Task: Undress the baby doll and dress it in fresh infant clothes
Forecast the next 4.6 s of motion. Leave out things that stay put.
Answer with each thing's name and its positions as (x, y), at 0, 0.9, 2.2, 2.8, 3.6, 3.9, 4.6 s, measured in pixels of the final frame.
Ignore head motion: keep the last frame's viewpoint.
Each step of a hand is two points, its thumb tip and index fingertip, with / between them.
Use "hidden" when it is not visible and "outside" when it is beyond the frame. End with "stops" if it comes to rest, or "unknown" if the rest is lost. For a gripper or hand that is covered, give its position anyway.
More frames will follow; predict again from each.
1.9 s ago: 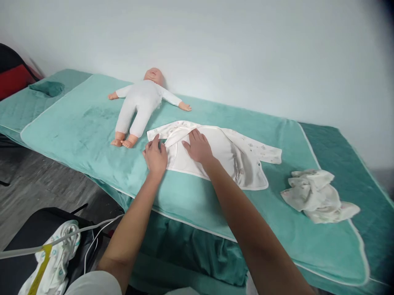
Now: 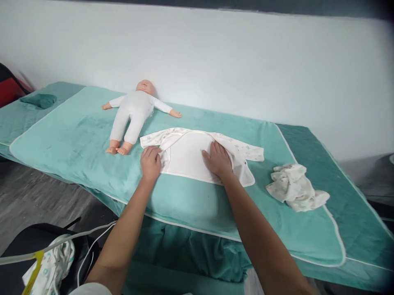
baby doll with white cloth body: (137, 105) (137, 109) (208, 147) (207, 150) (212, 156) (211, 152) (212, 149)
white printed baby shirt: (198, 155) (198, 158) (198, 158) (198, 158) (178, 158) (179, 162) (180, 158)
left hand: (156, 155)/(162, 152) (128, 112)/(126, 110) (200, 149)/(195, 142) (191, 152)/(189, 147) (161, 139)/(162, 140) (175, 145)/(175, 145) (163, 143)/(163, 140)
right hand: (204, 151)/(212, 143) (147, 93)/(157, 93) (210, 120)/(222, 108) (170, 136)/(172, 132) (176, 139)/(183, 138) (177, 137)/(179, 135) (234, 141)/(232, 143)

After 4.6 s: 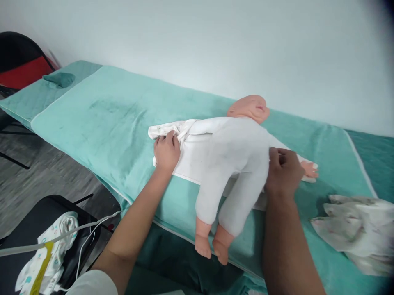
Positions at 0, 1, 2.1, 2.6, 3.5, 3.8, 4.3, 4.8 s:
baby doll with white cloth body: (237, 152) (228, 145) (221, 147) stops
white printed baby shirt: (192, 156) (183, 146) (207, 142) (202, 144) stops
left hand: (174, 137)/(175, 133) (187, 124)/(189, 123) (214, 155)/(217, 158) (151, 134)/(155, 123) (145, 133)/(152, 128) (146, 133)/(152, 130) (180, 171)/(182, 163) (182, 177)/(183, 181)
right hand: (275, 147)/(268, 148) (253, 147)/(257, 134) (245, 149)/(246, 134) (245, 148)/(246, 135) (290, 152)/(291, 147) (286, 153)/(295, 149) (314, 157)/(310, 151) (319, 155)/(310, 143)

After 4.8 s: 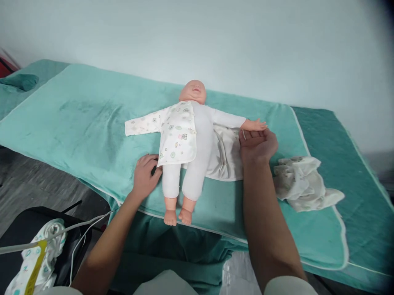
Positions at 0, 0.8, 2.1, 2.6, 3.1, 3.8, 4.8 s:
baby doll with white cloth body: (188, 132) (188, 132) (183, 125) (184, 130) (187, 134) stops
white printed baby shirt: (179, 134) (176, 134) (229, 144) (223, 145) (210, 125) (200, 131) (194, 135)
left hand: (160, 165)/(162, 168) (154, 154)/(157, 151) (212, 120)/(215, 119) (227, 122)/(235, 118) (198, 104)/(205, 105) (192, 100)/(197, 102) (185, 104)/(191, 102)
right hand: (266, 130)/(259, 121) (236, 129)/(238, 134) (271, 120)/(275, 114) (252, 142)/(247, 111) (201, 161)/(207, 142) (209, 162)/(209, 151) (226, 136)/(225, 141)

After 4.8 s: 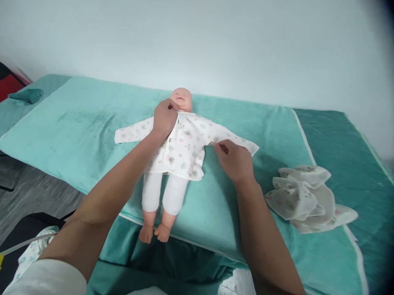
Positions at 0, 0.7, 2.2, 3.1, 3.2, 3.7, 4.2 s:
baby doll with white cloth body: (174, 143) (174, 143) (168, 143) (176, 129) (176, 129) (167, 131) (167, 131)
white printed baby shirt: (182, 144) (180, 146) (168, 143) (178, 127) (178, 128) (173, 128) (198, 130)
left hand: (171, 113)/(176, 111) (178, 122)/(186, 119) (154, 145)/(157, 136) (158, 139)/(161, 132) (158, 143)/(160, 135) (155, 148)/(159, 140) (143, 133)/(145, 138)
right hand: (214, 145)/(215, 150) (246, 144)/(251, 142) (194, 145)/(201, 140) (204, 145)/(211, 135) (204, 147)/(211, 137) (185, 156)/(191, 143) (225, 142)/(226, 145)

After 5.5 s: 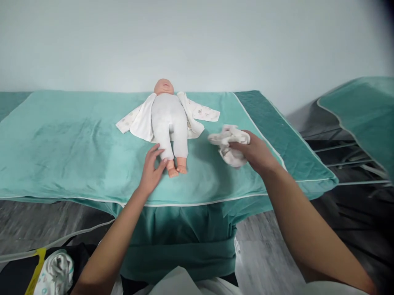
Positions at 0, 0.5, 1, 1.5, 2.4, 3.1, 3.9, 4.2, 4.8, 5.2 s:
white printed baby pants: (231, 144) (176, 175) (166, 191) (165, 183) (146, 172) (150, 181) (154, 182) (158, 180) (168, 180) (176, 183)
left hand: (166, 160)/(165, 151) (169, 163)/(169, 151) (165, 163)/(149, 157) (146, 154)/(136, 140) (130, 120)/(143, 130) (152, 138)/(154, 126) (161, 158)/(162, 143) (157, 157)/(159, 144) (165, 166)/(167, 152) (177, 166)/(175, 166)
right hand: (227, 143)/(230, 136) (176, 177)/(173, 159) (167, 161)/(179, 154) (149, 144)/(161, 145) (150, 138)/(171, 144) (145, 147)/(161, 152) (155, 146)/(156, 148) (162, 147)/(162, 150) (174, 143)/(165, 143) (183, 168)/(186, 169)

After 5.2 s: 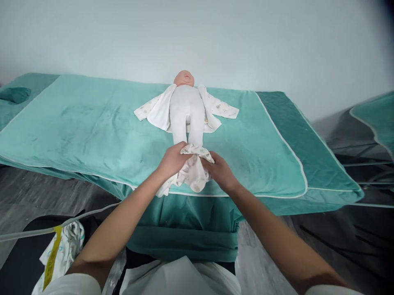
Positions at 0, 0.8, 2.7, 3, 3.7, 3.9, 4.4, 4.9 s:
white printed baby pants: (191, 168) (198, 166) (205, 143) (200, 142) (190, 138) (188, 140) (186, 144) (188, 148)
left hand: (192, 153)/(190, 154) (203, 157)/(200, 154) (200, 139)/(201, 133) (194, 124)/(197, 121) (197, 121)/(194, 122) (196, 125)/(191, 126) (186, 119)/(189, 120) (192, 139)/(189, 130)

